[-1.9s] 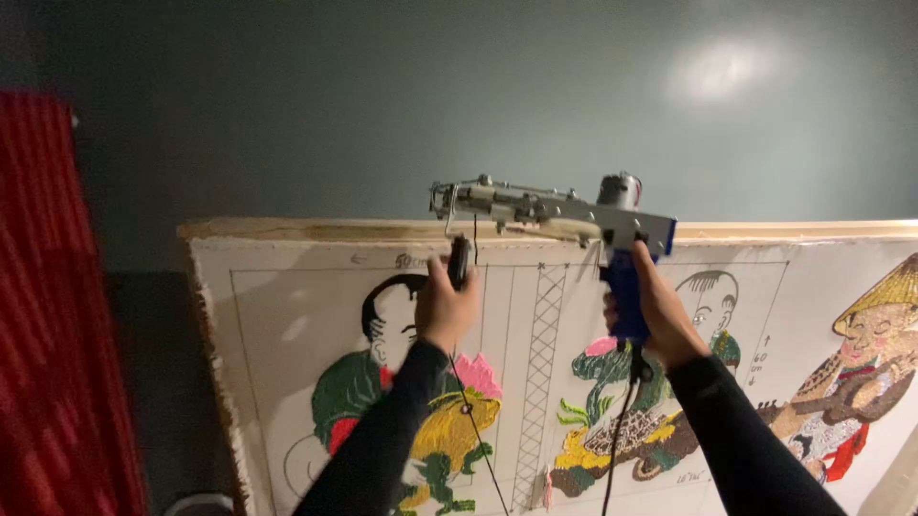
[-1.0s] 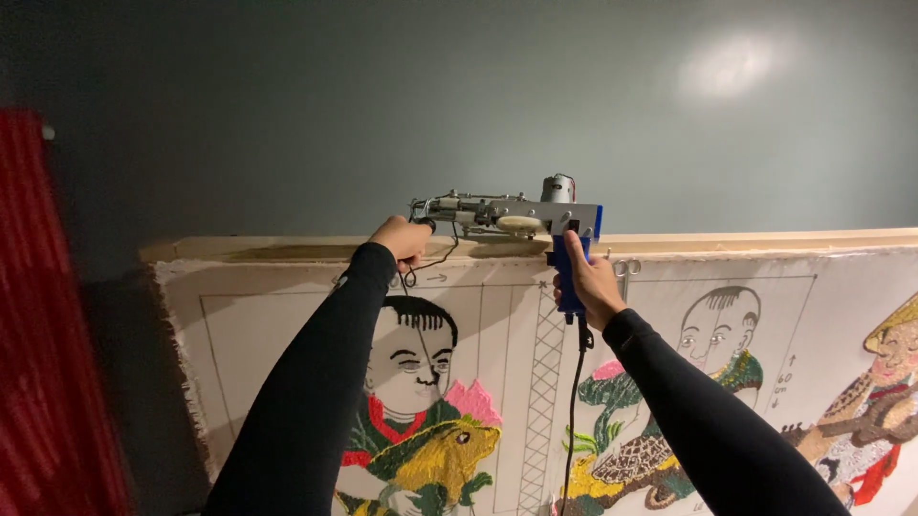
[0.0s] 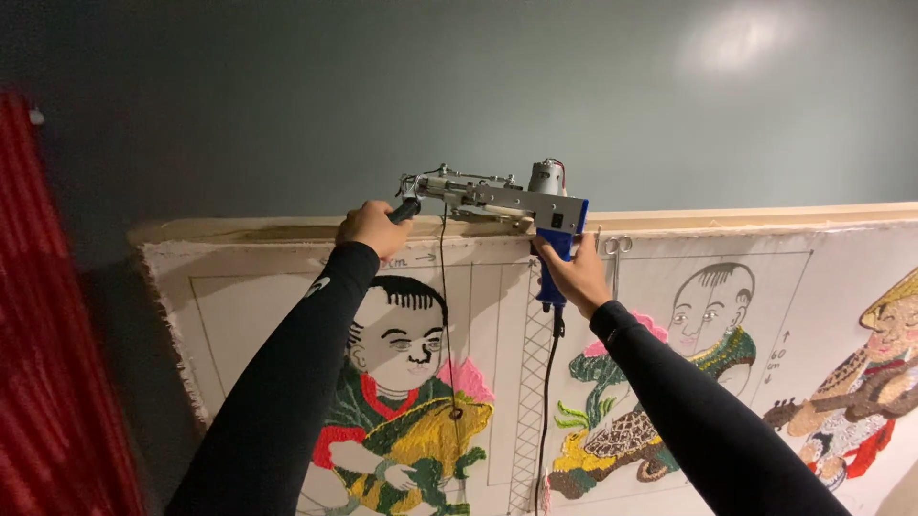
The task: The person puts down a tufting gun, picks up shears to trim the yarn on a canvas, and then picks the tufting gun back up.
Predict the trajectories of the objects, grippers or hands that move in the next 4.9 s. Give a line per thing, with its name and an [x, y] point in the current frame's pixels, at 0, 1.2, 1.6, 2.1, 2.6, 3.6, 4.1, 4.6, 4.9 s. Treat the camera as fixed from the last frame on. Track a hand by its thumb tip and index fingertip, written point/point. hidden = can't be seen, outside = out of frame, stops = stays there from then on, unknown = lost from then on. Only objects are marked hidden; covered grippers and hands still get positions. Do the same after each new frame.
blue and silver tufting gun: [542, 218] [515, 284] stops
small metal shears: [617, 257] [617, 257] [604, 295] [580, 393] [402, 385] [389, 388] stops
left hand: [412, 223]/[396, 228] [428, 233]/[404, 207] [449, 323]/[440, 304] [375, 380]/[366, 370] [393, 394]/[379, 372] [394, 398]/[395, 374] stops
right hand: [540, 241]/[564, 240] [612, 294]/[631, 289] [591, 313]/[603, 316] [597, 362]/[580, 359] [435, 385]/[435, 377] [415, 402]/[412, 388] [413, 407]/[409, 397] stops

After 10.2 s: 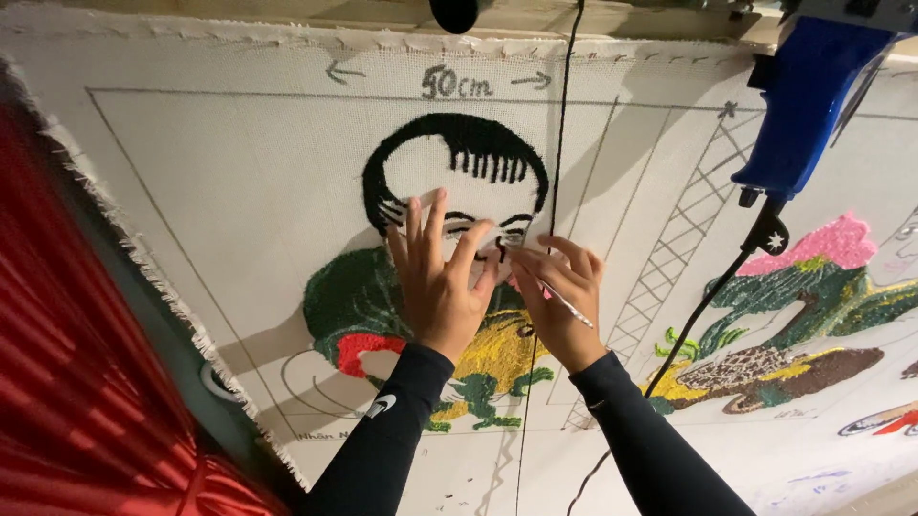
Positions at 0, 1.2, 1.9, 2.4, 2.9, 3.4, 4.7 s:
small metal shears: [558, 295] [578, 307] [564, 307] [566, 308] [565, 309] [562, 307] [556, 308]

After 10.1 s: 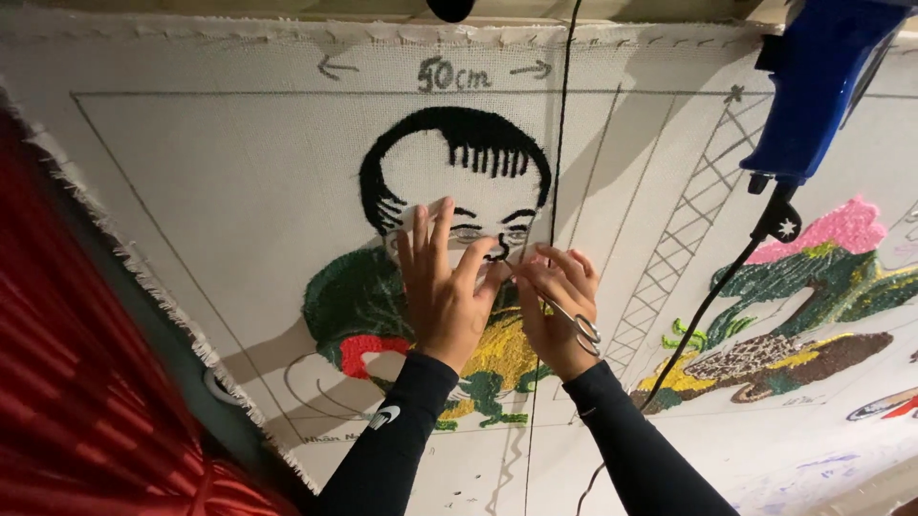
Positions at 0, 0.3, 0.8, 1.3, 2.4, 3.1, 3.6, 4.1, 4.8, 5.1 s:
left hand: [502, 263]/[490, 241] [499, 263]/[490, 245] [501, 265]/[490, 244] [501, 266]/[492, 249] [504, 271]/[496, 260] [501, 270]/[492, 253] stops

